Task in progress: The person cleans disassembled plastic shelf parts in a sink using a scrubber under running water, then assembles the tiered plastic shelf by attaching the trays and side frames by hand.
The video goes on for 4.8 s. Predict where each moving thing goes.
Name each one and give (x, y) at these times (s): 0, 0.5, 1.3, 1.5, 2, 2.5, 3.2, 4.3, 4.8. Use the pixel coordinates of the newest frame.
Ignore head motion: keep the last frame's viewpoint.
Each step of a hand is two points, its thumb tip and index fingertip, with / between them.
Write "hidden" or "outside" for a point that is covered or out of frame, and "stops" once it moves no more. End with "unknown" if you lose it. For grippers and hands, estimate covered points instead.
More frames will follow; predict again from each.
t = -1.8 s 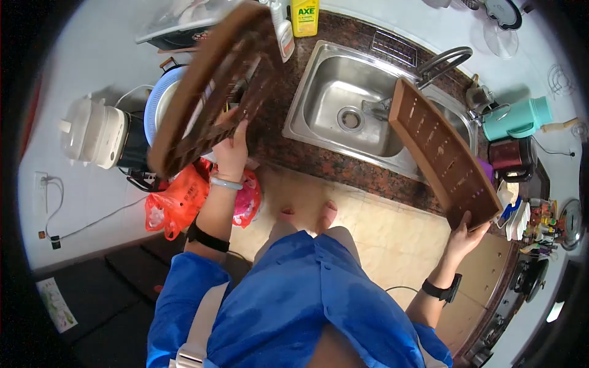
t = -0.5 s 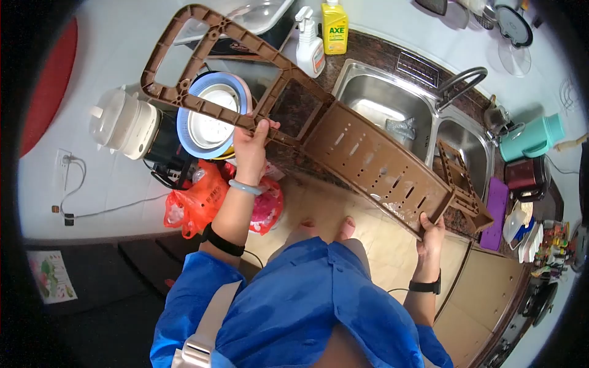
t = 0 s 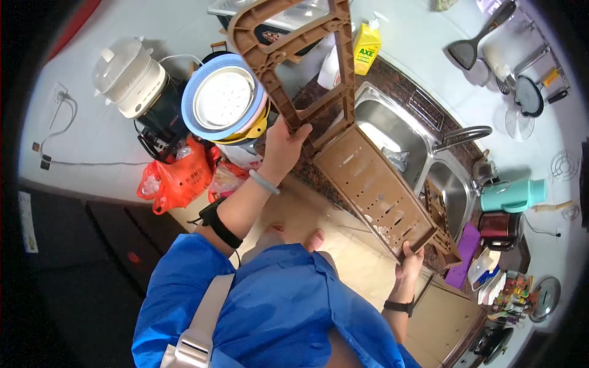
brown plastic side frame: (304, 64) (319, 66) (311, 65) (310, 65) (303, 63) (327, 75) (348, 142) (303, 107) (280, 72)
brown slotted plastic tray: (374, 189) (375, 192) (376, 193) (377, 190) (377, 191) (369, 193) (356, 203) (349, 185) (331, 164)
left hand: (309, 126)/(302, 114) (315, 130)/(310, 117) (311, 128)/(304, 115) (312, 130)/(305, 116) (309, 127)/(302, 113) (308, 137)/(301, 123) (299, 170)/(292, 151) (288, 163)/(274, 154) (279, 135)/(265, 120)
right hand: (405, 242)/(413, 235) (407, 244)/(416, 235) (407, 246)/(416, 237) (407, 246)/(416, 236) (407, 245)/(417, 235) (404, 239)/(410, 230) (386, 232)/(388, 227) (390, 216)/(398, 213) (367, 203)/(379, 194)

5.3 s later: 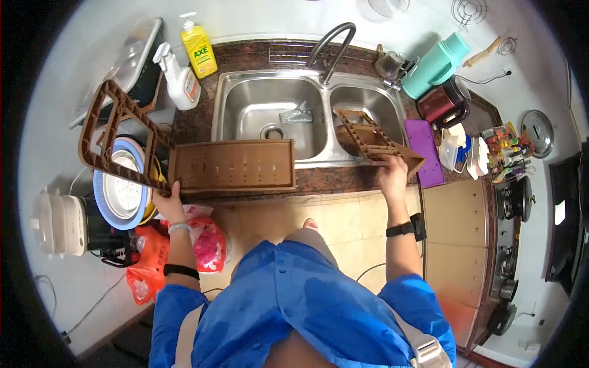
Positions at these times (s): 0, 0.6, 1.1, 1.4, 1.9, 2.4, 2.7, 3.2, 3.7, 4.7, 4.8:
brown slotted plastic tray: (234, 167) (232, 168) (231, 168) (232, 169) (224, 173) stops
brown slotted plastic tray: (387, 152) (403, 134) (388, 138) (365, 134) (345, 157) (374, 139) (367, 116) stops
gooseneck faucet: (333, 48) (333, 48) (333, 48) (333, 48) (333, 48) (333, 48) (333, 48) (322, 40) (330, 46) stops
left hand: (177, 181)/(159, 182) (273, 179)/(264, 170) (290, 175)/(284, 165) (281, 191)/(273, 179) (298, 190)/(306, 171) (304, 151)/(313, 129) (306, 120)/(312, 103) (301, 109)/(308, 95) (295, 107)/(296, 109) (296, 79)/(296, 85) (299, 85)/(300, 93)
right hand: (383, 168)/(385, 157) (427, 144)/(429, 135) (454, 141)/(449, 138) (431, 155)/(429, 150) (356, 218)/(360, 210) (376, 169)/(383, 168) (375, 82)/(379, 83) (327, 56)/(326, 60) (342, 64)/(342, 67) (388, 123)/(391, 121) (385, 111)/(386, 110)

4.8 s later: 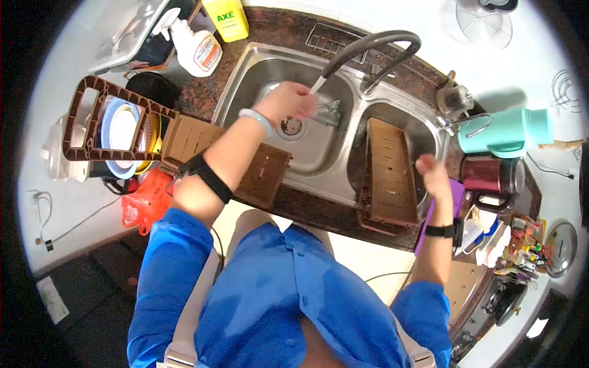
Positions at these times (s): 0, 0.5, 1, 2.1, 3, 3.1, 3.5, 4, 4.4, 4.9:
brown plastic side frame: (116, 122) (116, 122) (116, 122) (116, 122) (94, 119) (94, 118) (95, 118) (97, 114) (99, 115) (103, 110)
brown slotted plastic tray: (391, 172) (391, 172) (391, 172) (263, 240) (176, 142) (179, 138) (182, 135) (185, 132) (191, 124) (189, 125)
gooseneck faucet: (382, 53) (377, 50) (367, 62) stops
left hand: (316, 96)/(316, 104) (288, 125)/(284, 114) (320, 162)/(323, 128) (131, 190)/(123, 181) (85, 169)/(78, 138) (83, 169)/(78, 137) (86, 165)/(79, 138) (89, 162)/(82, 138) (89, 160)/(82, 139) (92, 154)/(85, 137)
right hand: (418, 161)/(421, 158) (397, 64)/(392, 58) (415, 153)/(422, 143) (369, 297)/(371, 298) (270, 145)/(272, 141) (271, 144)/(273, 139) unknown

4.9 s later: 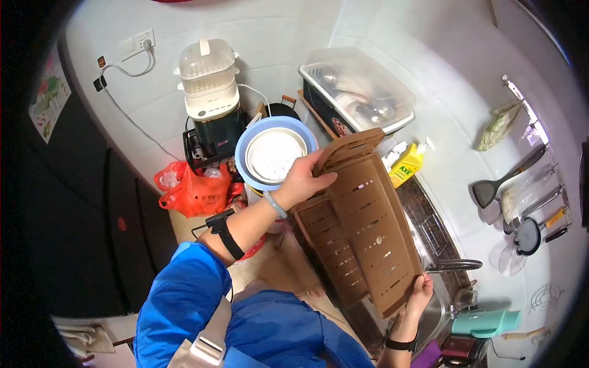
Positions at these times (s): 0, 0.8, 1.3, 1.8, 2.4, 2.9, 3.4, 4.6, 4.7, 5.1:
brown plastic side frame: (346, 153) (347, 151) (355, 153) (363, 165) (359, 165) (345, 156) (340, 148) (320, 119) (323, 122) (329, 221)
brown slotted plastic tray: (375, 232) (371, 233) (387, 237) (381, 247) stops
brown plastic side frame: (406, 332) (406, 332) (406, 332) (406, 332) (406, 332) (406, 332) (406, 332) (406, 332) (410, 331) (429, 347)
left hand: (334, 176)/(336, 155) (336, 170)/(334, 152) (340, 171)/(335, 158) (339, 177)/(336, 163) (338, 181)/(326, 173) (348, 173)/(344, 165) (311, 200)/(303, 178) (296, 205)/(294, 199) (301, 209)/(296, 196) (356, 311)/(360, 300)
right hand: (421, 276)/(420, 272) (417, 279)/(416, 276) (439, 271)/(445, 262) (375, 175)/(375, 147) (370, 171)/(372, 158) (470, 260)/(482, 233) (382, 344)/(382, 340) (396, 338)/(404, 337) (394, 353)/(408, 349) outside/(450, 365)

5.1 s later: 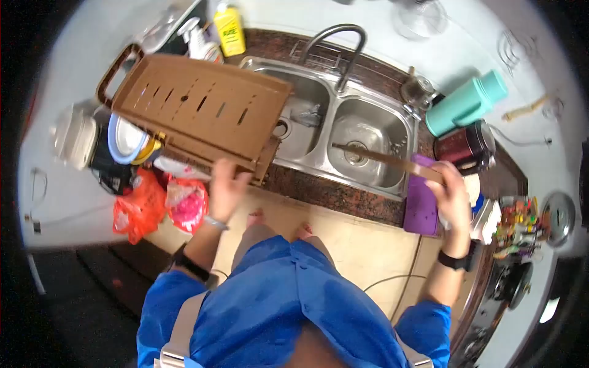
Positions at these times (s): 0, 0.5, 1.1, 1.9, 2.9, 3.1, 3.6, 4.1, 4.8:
brown slotted plastic tray: (216, 158) (216, 158) (216, 158) (210, 160) (226, 152) (227, 152) (225, 147) stops
brown plastic side frame: (387, 161) (342, 164) (319, 163) (350, 130) (355, 151) (357, 136) (370, 129) (372, 138) (363, 142)
left hand: (247, 176)/(239, 164) (326, 203)/(314, 196) (279, 205)/(274, 183) (272, 165)/(270, 145) (284, 179)/(281, 176) (283, 181)/(283, 181) (286, 180)/(283, 176) (288, 176)/(285, 173) (286, 174)/(282, 172)
right hand: (428, 181)/(434, 170) (411, 164)/(408, 146) (353, 150)/(336, 133) (298, 164)/(305, 144) (286, 180)/(296, 166) (284, 178)/(291, 168) (343, 174)/(347, 162) (363, 179)/(366, 160) (362, 179)/(364, 161)

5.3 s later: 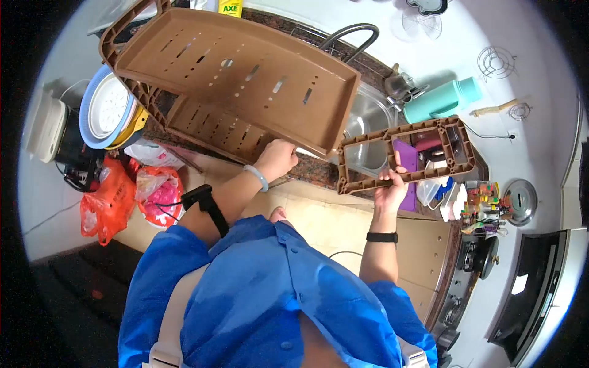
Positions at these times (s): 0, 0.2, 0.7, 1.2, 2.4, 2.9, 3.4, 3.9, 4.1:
brown plastic side frame: (405, 155) (392, 147) (383, 137) (364, 132) (369, 129) (368, 130) (368, 133) (365, 123) (366, 125)
left hand: (295, 155)/(291, 154) (294, 153)/(291, 151) (294, 157)/(292, 154) (296, 160)/(290, 155) (285, 158)/(292, 154) (292, 158)/(293, 155) (287, 157)/(296, 152) (289, 159)/(292, 155) (293, 173)/(295, 158)
right hand: (391, 172)/(400, 169) (368, 168)/(379, 164) (334, 160)/(354, 142) (324, 154)/(335, 144) (326, 159)/(337, 146) (317, 162)/(327, 155) (321, 160)/(330, 159) (315, 156)/(323, 153) (314, 156)/(326, 146)

